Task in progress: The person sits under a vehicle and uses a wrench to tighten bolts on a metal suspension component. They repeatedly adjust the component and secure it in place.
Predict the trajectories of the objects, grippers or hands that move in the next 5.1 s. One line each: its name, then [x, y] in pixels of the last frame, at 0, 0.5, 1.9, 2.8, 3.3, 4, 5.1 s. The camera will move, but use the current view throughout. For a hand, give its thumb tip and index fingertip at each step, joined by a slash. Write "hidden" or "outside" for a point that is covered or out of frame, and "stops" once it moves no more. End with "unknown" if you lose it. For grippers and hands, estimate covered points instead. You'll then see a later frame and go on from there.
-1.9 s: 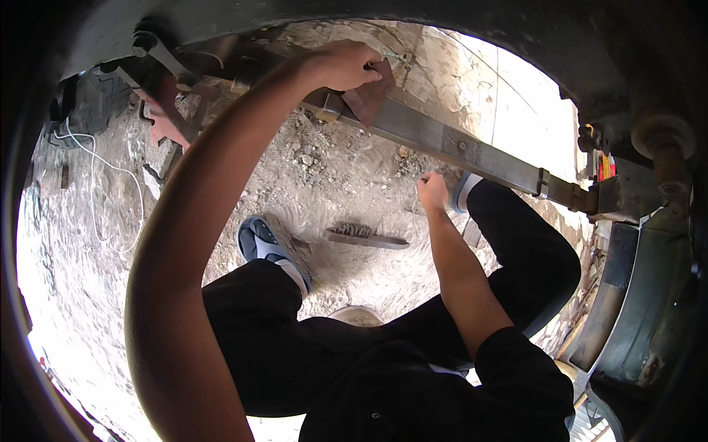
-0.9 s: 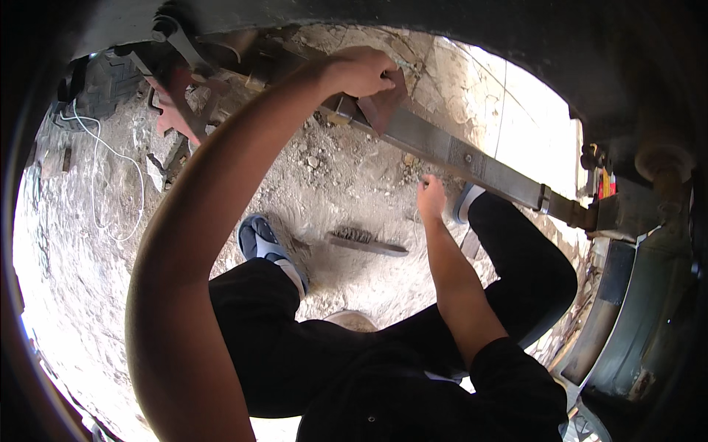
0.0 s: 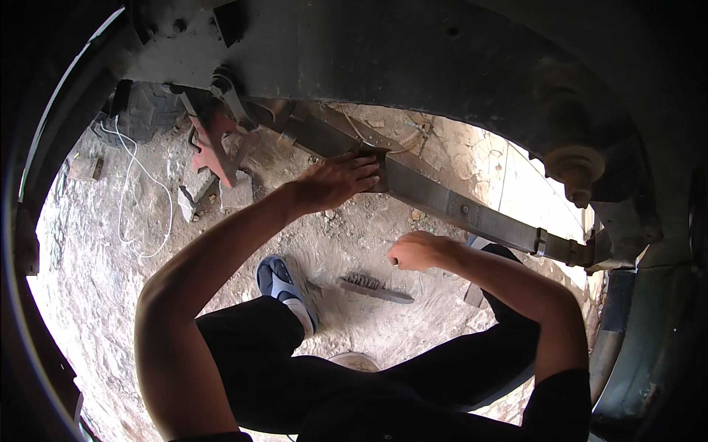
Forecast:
reddish-brown sandpaper piece: [371, 168] [346, 134] [365, 154] [353, 147] [340, 139] [343, 138] [382, 147]
small thin metal tool: hidden hidden hidden hidden hidden [625, 268] [655, 247]
left hand: [354, 186]/[377, 176] [350, 167]/[366, 145] [349, 170]/[362, 152] [342, 157]/[354, 138] [341, 148]/[354, 135] [335, 160]/[351, 147] [380, 158]/[382, 155]
right hand: [404, 261]/[398, 257] [442, 186]/[441, 179] [445, 197]/[446, 189] [435, 181]/[434, 172] [602, 273]/[631, 271] [614, 227]/[624, 234] [650, 251]/[658, 249]

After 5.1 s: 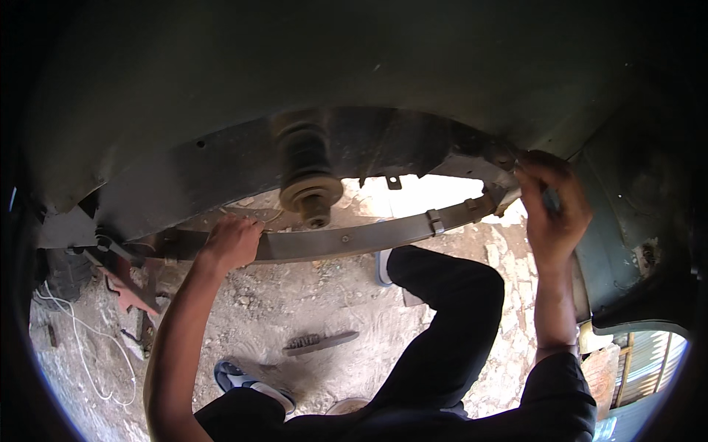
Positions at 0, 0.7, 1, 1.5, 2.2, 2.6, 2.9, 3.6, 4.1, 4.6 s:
reddish-brown sandpaper piece: [252, 225] [266, 227] [273, 228] [282, 230] [262, 229] [262, 203] [245, 224] [234, 236] [242, 245] [229, 233]
small thin metal tool: [520, 167] [481, 155] [485, 154] [491, 161] [488, 166] [490, 190] hidden hidden hidden hidden
left hand: [255, 236]/[257, 232] [290, 240]/[298, 227] [289, 240]/[297, 228] [279, 241]/[285, 236] [259, 232]/[264, 226] [247, 215]/[256, 198] [245, 254]/[259, 236] [245, 261]/[245, 232] [240, 266]/[240, 244] [237, 254]/[232, 237]
right hand: [519, 174]/[524, 167] [485, 162]/[490, 154] [500, 160]/[499, 154] [499, 164]/[501, 156] [486, 170]/[491, 159] [497, 194]/[498, 188] [473, 233]/[475, 229] [309, 258]/[306, 252] [318, 255]/[311, 249] [316, 250]/[314, 245]

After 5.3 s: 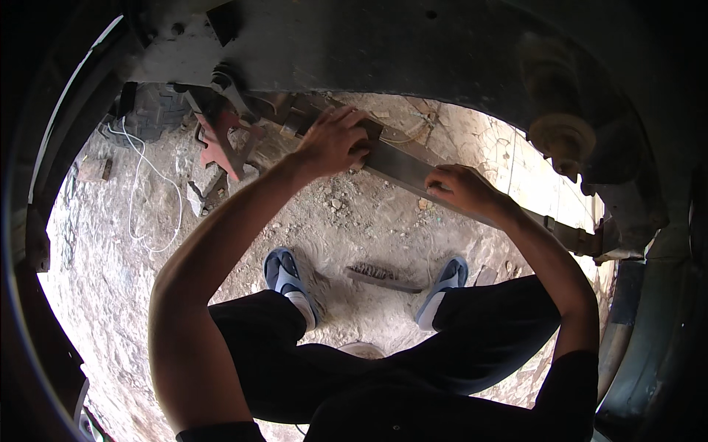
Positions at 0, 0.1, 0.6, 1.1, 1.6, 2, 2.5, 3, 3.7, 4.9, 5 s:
small thin metal tool: hidden hidden hidden [422, 180] [386, 145] [384, 149] [383, 148] [369, 146] stops
left hand: [364, 151]/[363, 142] [360, 152]/[358, 139] [362, 146]/[363, 136] [358, 151]/[363, 144] [354, 158]/[361, 145] [350, 154]/[360, 144] [349, 153]/[359, 144] [343, 146]/[356, 140] [341, 142]/[344, 132] [338, 165]/[358, 102] [339, 164]/[352, 108]
right hand: [432, 193]/[433, 186] [432, 193]/[434, 187] [435, 187]/[433, 181] [427, 180]/[427, 174] [389, 148]/[390, 143] [391, 153]/[390, 144] [390, 153]/[389, 143] [375, 146]/[378, 139] stops

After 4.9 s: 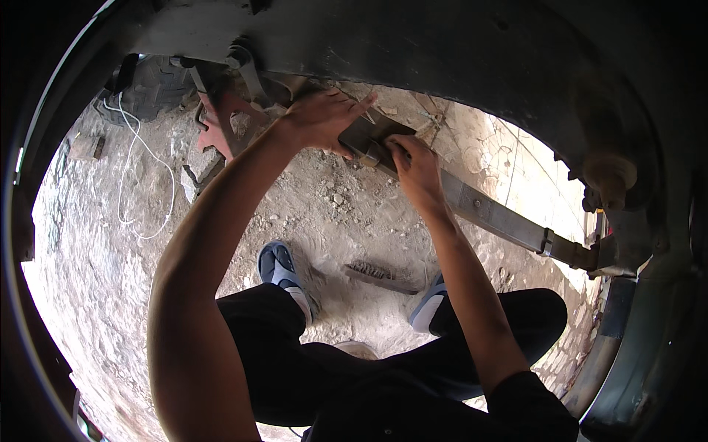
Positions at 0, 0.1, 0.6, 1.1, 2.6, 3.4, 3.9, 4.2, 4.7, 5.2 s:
small thin metal tool: [378, 141] [377, 140] [372, 136] [384, 144] [381, 138] [378, 138] [384, 142] [379, 139] [387, 144] [393, 147]
left hand: [346, 159]/[373, 96] [346, 158]/[366, 101] [348, 159]/[359, 110] [346, 157]/[359, 109] [346, 159]/[371, 113] [372, 136]/[371, 123] [373, 136]/[371, 124] [366, 135]/[366, 124] [371, 136]/[371, 127] [373, 132]/[372, 123]

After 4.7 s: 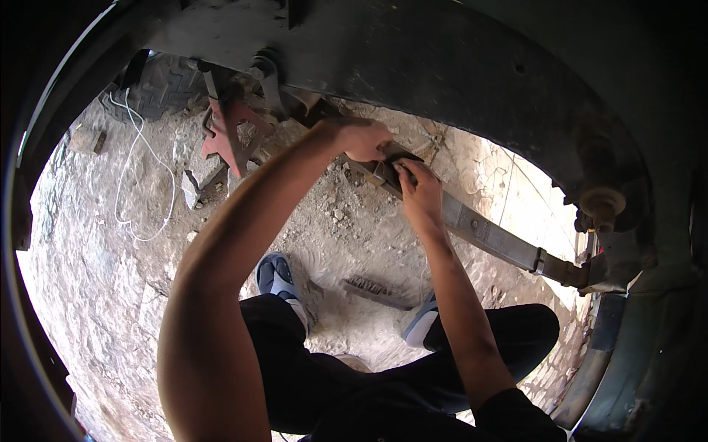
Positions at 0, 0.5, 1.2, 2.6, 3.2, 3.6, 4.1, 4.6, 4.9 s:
reddish-brown sandpaper piece: [395, 158] [396, 159] [387, 149] [385, 153] [378, 151] [383, 153] [383, 158] stops
left hand: [378, 155]/[378, 146] [379, 151]/[379, 142] [374, 144]/[375, 134] [371, 124]/[359, 118] stops

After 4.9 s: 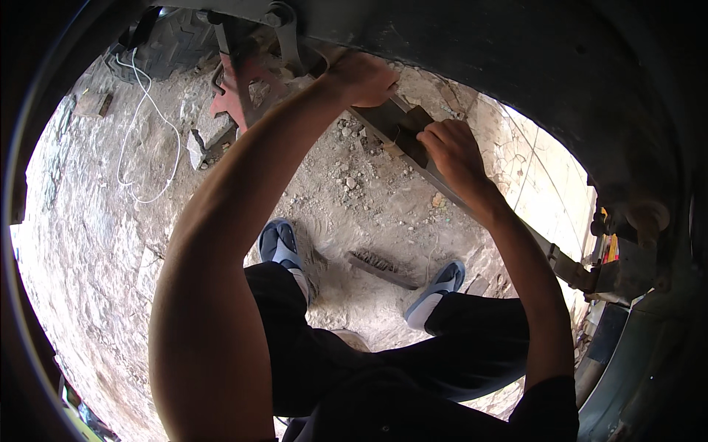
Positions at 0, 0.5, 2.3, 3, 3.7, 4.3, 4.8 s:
reddish-brown sandpaper piece: [408, 129] [397, 119] [415, 120] [414, 125] [404, 137] [398, 137] [394, 134]
left hand: [393, 87]/[383, 83] [394, 86]/[384, 83] [406, 126]/[398, 111] [409, 126]/[410, 105] [395, 134]/[407, 112] [375, 123]/[388, 89] [353, 136]/[388, 94]
right hand: [424, 142]/[417, 136] [415, 136]/[409, 129] [414, 134]/[420, 131] [426, 141]/[432, 138] [415, 139]/[414, 130] [418, 144]/[414, 138] [418, 143]/[416, 136]

